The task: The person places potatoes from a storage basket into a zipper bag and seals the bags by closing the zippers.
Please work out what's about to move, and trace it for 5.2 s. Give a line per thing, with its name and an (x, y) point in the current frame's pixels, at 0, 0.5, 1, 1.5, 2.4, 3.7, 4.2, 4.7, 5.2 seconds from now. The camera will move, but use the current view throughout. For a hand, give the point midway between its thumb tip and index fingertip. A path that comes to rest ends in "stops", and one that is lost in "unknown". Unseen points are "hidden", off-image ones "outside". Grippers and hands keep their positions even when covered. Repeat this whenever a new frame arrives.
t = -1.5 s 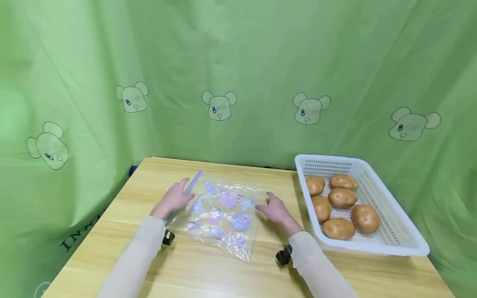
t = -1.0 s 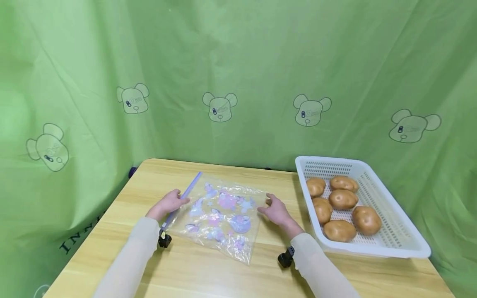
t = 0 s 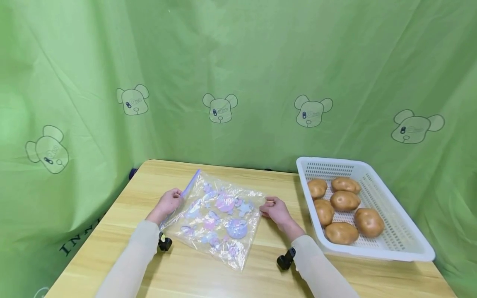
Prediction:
clear printed zipper bag with purple seal: (217, 219) (218, 213) (214, 203) (215, 203) (234, 206) (236, 194) (228, 199) (228, 203) (232, 208)
left hand: (196, 197) (192, 187) (191, 177) (201, 171) (221, 167) (212, 170) (207, 164) (209, 165) (218, 167)
right hand: (274, 202) (276, 203) (275, 202) (266, 184) (271, 170) (287, 176) (281, 191) (285, 168) (271, 170)

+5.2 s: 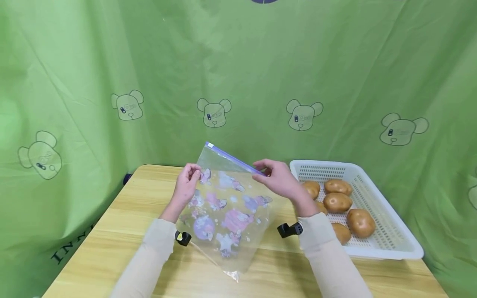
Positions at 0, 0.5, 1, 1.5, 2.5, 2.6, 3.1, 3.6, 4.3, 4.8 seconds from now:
clear printed zipper bag with purple seal: (226, 210) (225, 217) (224, 218) (225, 209) (217, 208) (217, 208) (212, 208) (214, 207) (217, 211) (221, 211)
left hand: (212, 170) (218, 171) (218, 169) (227, 169) (244, 178) (244, 178) (248, 180) (255, 185) (249, 184) (247, 193)
right hand: (264, 171) (263, 178) (264, 181) (264, 185) (252, 194) (252, 195) (248, 201) (251, 203) (252, 201) (258, 199)

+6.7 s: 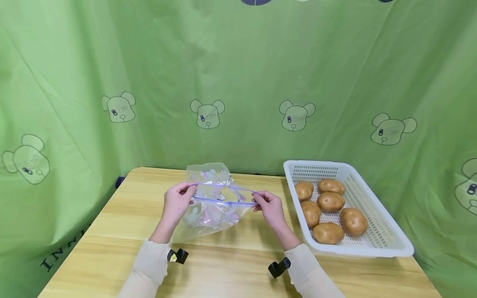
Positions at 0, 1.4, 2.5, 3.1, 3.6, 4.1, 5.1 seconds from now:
clear printed zipper bag with purple seal: (214, 204) (221, 211) stops
oval brown potato: (328, 233) (328, 233) (328, 233) (328, 233) (327, 234) (327, 235) (338, 216)
left hand: (209, 185) (225, 188) (230, 189) stops
right hand: (265, 194) (268, 199) (332, 214) (332, 223) (331, 226) (332, 230) (345, 208)

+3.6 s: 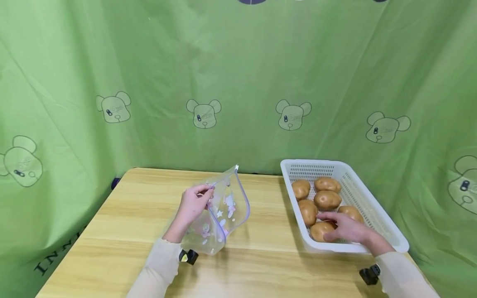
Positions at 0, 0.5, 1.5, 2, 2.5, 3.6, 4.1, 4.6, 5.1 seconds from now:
oval brown potato: (324, 232) (325, 233) (335, 214) (324, 205) (307, 195) (259, 196) (246, 205) (241, 212) (240, 218)
left hand: (226, 189) (226, 189) (227, 189) (228, 188) (229, 189) (232, 188) (234, 188) stops
right hand: (328, 224) (329, 228) (341, 206) (331, 199) (312, 190) (268, 187) (254, 201) (249, 207) (248, 215)

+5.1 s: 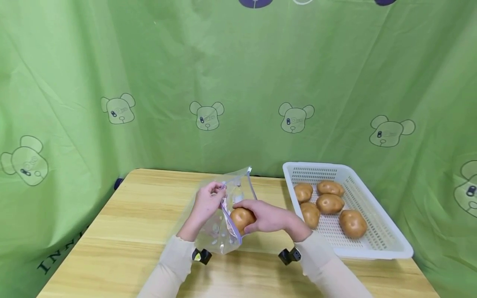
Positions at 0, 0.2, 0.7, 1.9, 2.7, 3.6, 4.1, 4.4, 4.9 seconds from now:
oval brown potato: (241, 220) (240, 220) (237, 220) (230, 219) (223, 225) stops
right hand: (249, 217) (247, 217) (246, 216) (254, 204) (310, 198) (323, 213) (319, 209) (319, 209) (319, 214)

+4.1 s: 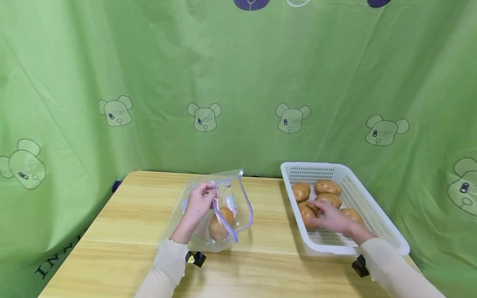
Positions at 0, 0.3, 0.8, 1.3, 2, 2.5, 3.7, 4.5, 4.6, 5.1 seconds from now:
clear printed zipper bag with purple seal: (211, 211) (211, 212) (210, 212) (211, 212) (211, 212) (213, 213) (216, 212) (221, 210) stops
oval brown potato: (308, 215) (308, 214) (309, 219) (309, 220) (312, 222) (318, 215) (261, 210) (242, 218) (241, 218) (237, 219)
left hand: (229, 190) (229, 191) (229, 191) (229, 191) (230, 191) (231, 191) (236, 189) (239, 186) stops
right hand: (317, 208) (317, 208) (317, 213) (318, 212) (319, 213) (326, 208) (270, 206) (252, 215) (250, 217) (247, 216)

